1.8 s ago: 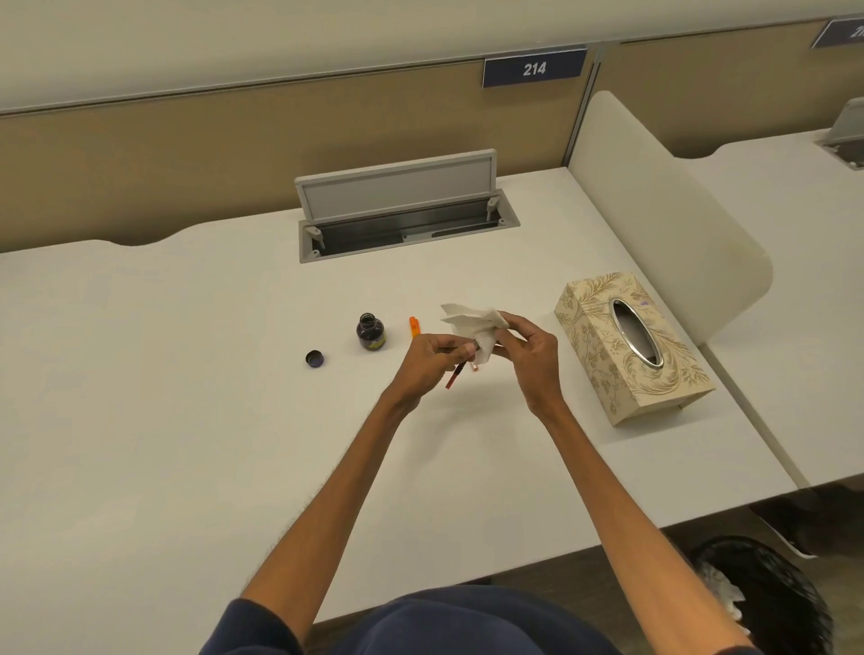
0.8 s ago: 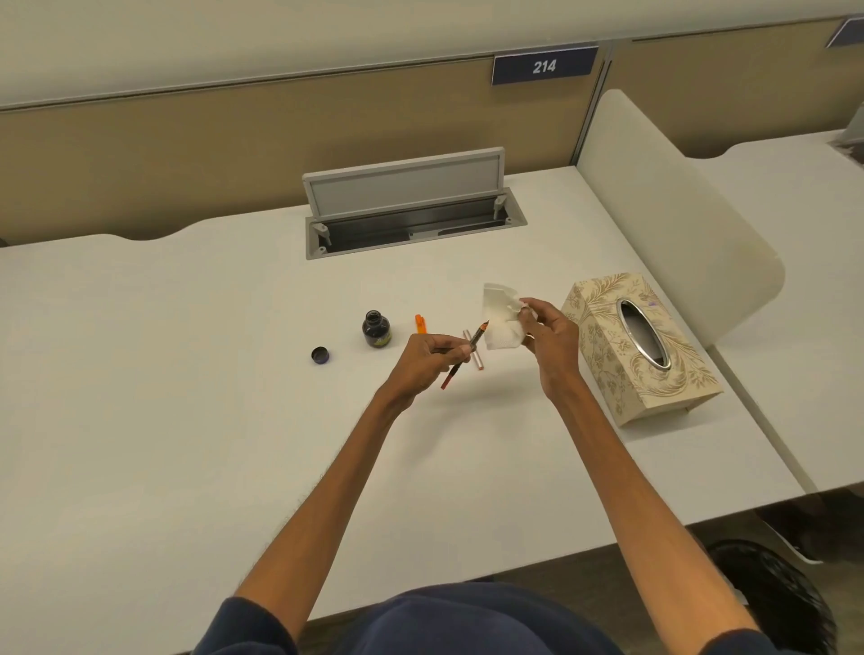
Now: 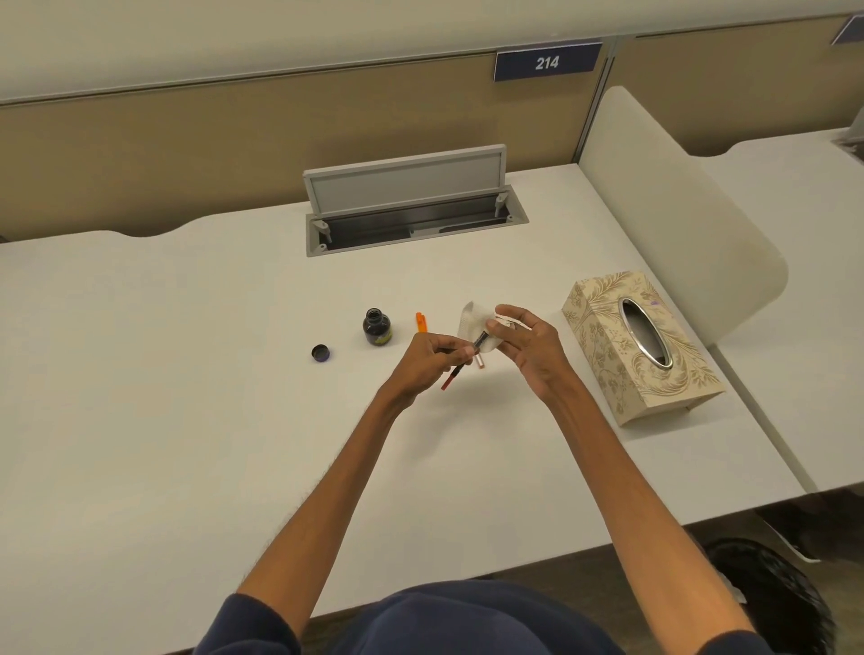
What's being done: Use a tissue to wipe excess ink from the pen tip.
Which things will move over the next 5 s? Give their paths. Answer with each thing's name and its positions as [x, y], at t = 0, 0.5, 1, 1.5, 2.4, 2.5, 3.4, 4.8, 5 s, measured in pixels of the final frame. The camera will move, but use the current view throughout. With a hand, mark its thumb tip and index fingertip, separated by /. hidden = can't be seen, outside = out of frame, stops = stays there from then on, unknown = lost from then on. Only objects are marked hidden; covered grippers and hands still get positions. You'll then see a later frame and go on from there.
white tissue: [477, 323] [500, 322] [471, 319] [465, 328] [487, 331] [482, 332] [462, 336] [437, 336] [427, 325]
orange-tipped fountain pen section: [466, 358] [462, 361] [452, 356] [455, 364] [460, 344] [460, 342] [457, 345] [435, 341] [424, 329]
clear pen barrel: [478, 358] [478, 358] [478, 358] [478, 358] [478, 358] [478, 358] [478, 358] [465, 343] [454, 340]
left hand: [471, 351]/[477, 351] [462, 358]/[468, 358] [455, 347]/[462, 349] [459, 352]/[467, 355] [461, 341]/[473, 340] [461, 340]/[472, 339] [458, 337]/[466, 340] [432, 329]/[441, 331] [421, 318]/[431, 319]
right hand: [490, 325]/[495, 311] [508, 319]/[516, 309] [489, 314]/[478, 301] [476, 324]/[470, 313] [486, 324]/[490, 315] [484, 322]/[485, 315] [468, 329]/[458, 314] [476, 357]/[479, 362] [466, 357]/[469, 363]

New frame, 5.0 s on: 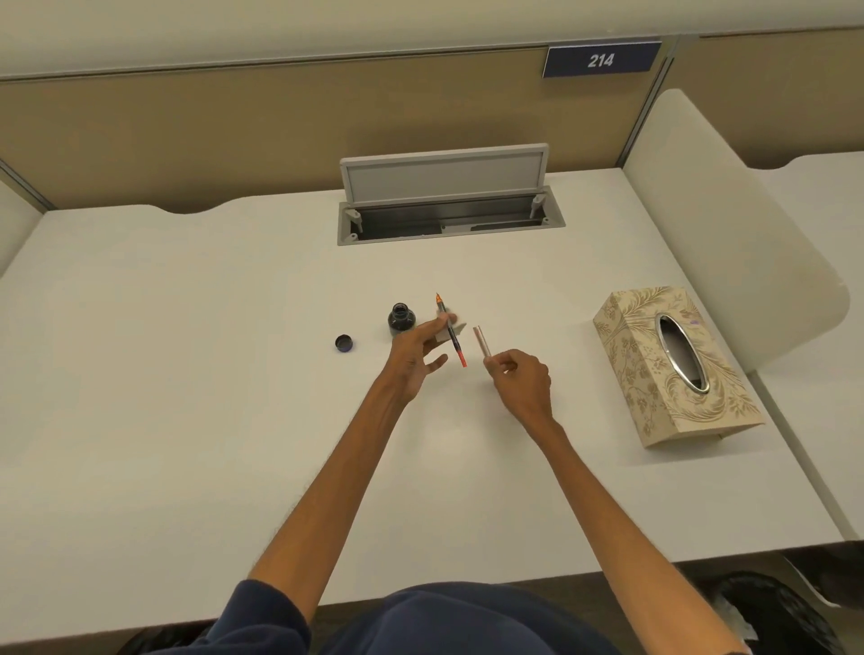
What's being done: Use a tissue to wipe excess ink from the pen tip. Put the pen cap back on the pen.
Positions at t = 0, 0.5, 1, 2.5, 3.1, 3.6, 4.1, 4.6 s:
orange-tipped fountain pen section: [451, 330] [444, 318] [438, 315] [456, 320] stops
clear pen barrel: [483, 346] [472, 364] [461, 360] [487, 347] [490, 344] [492, 346] [488, 342] [483, 338]
left hand: [449, 318]/[459, 320] [442, 307]/[451, 311] [434, 306]/[446, 310] [456, 316]/[468, 326] stops
right hand: [490, 361]/[493, 367] [480, 380]/[481, 389] [472, 378]/[474, 385] [491, 354]/[494, 352] [495, 351]/[500, 342] [496, 351]/[497, 348] [494, 347]/[498, 345] [499, 341]/[495, 352]

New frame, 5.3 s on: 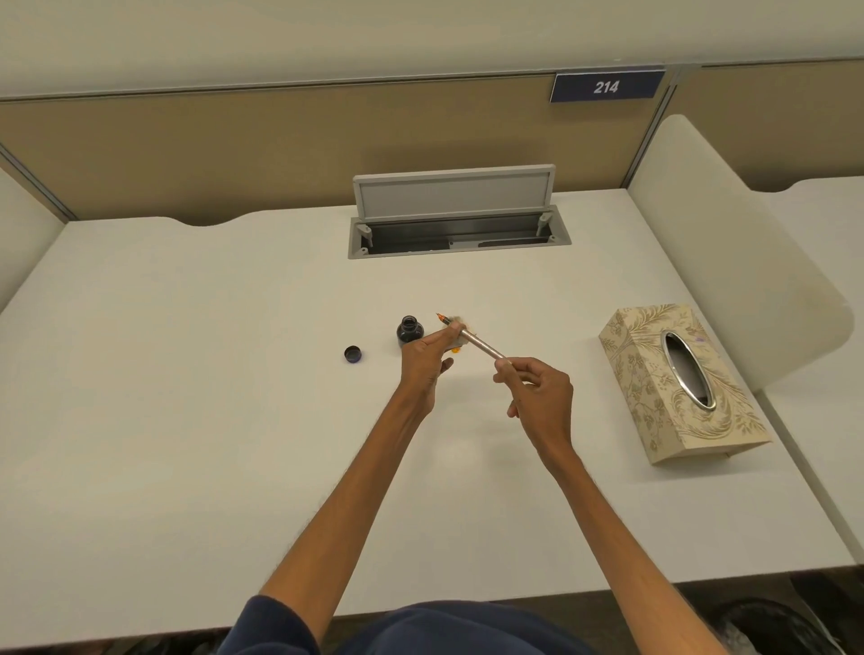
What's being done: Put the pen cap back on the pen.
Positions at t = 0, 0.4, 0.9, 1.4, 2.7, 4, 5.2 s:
orange-tipped fountain pen section: [456, 327] [455, 327] [454, 327] [455, 327] [460, 331] [463, 339] [486, 335]
left hand: [463, 324]/[471, 333] [460, 324]/[468, 333] [459, 326]/[466, 329] [458, 328]/[466, 330] [464, 334]/[473, 336] [467, 338]/[479, 344] [478, 344]/[481, 344]
right hand: [504, 359]/[501, 364] [495, 362]/[500, 360] [503, 356]/[496, 367] [502, 356]/[494, 367] [490, 362]/[495, 363] [491, 369]/[485, 384] [492, 360]/[490, 366]

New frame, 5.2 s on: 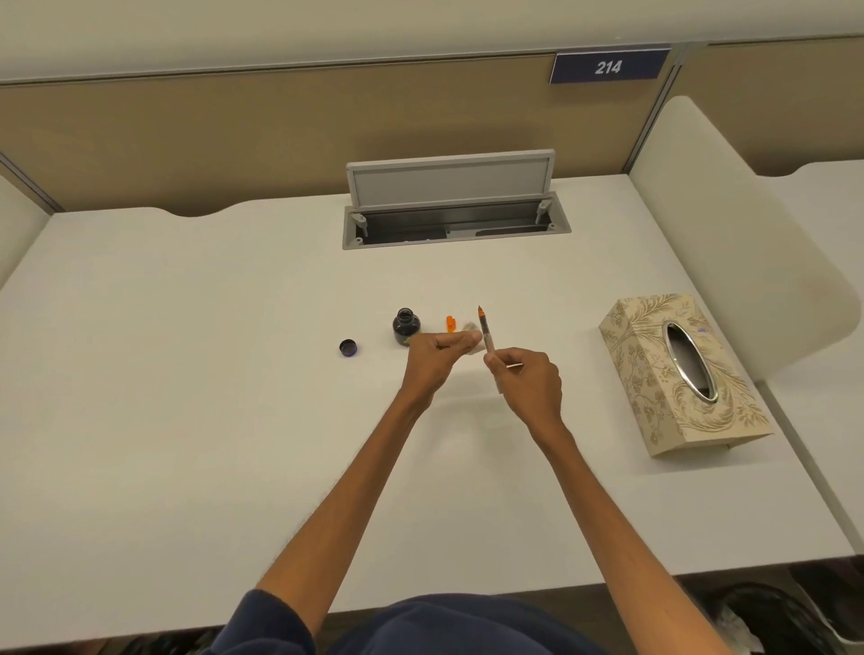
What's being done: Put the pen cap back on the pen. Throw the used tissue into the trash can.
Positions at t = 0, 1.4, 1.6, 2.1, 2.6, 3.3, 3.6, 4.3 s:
white tissue: [473, 338] [455, 353] [449, 354] [423, 356] [319, 411] outside outside outside
left hand: [476, 338]/[479, 337] [459, 370]/[443, 367] [457, 369]/[435, 366] [431, 368]/[423, 353] [321, 424]/[332, 418] outside outside outside
right hand: [491, 353]/[489, 359] [489, 352]/[504, 354] [490, 354]/[509, 353] [434, 366]/[431, 347] [328, 417]/[311, 401] outside outside outside

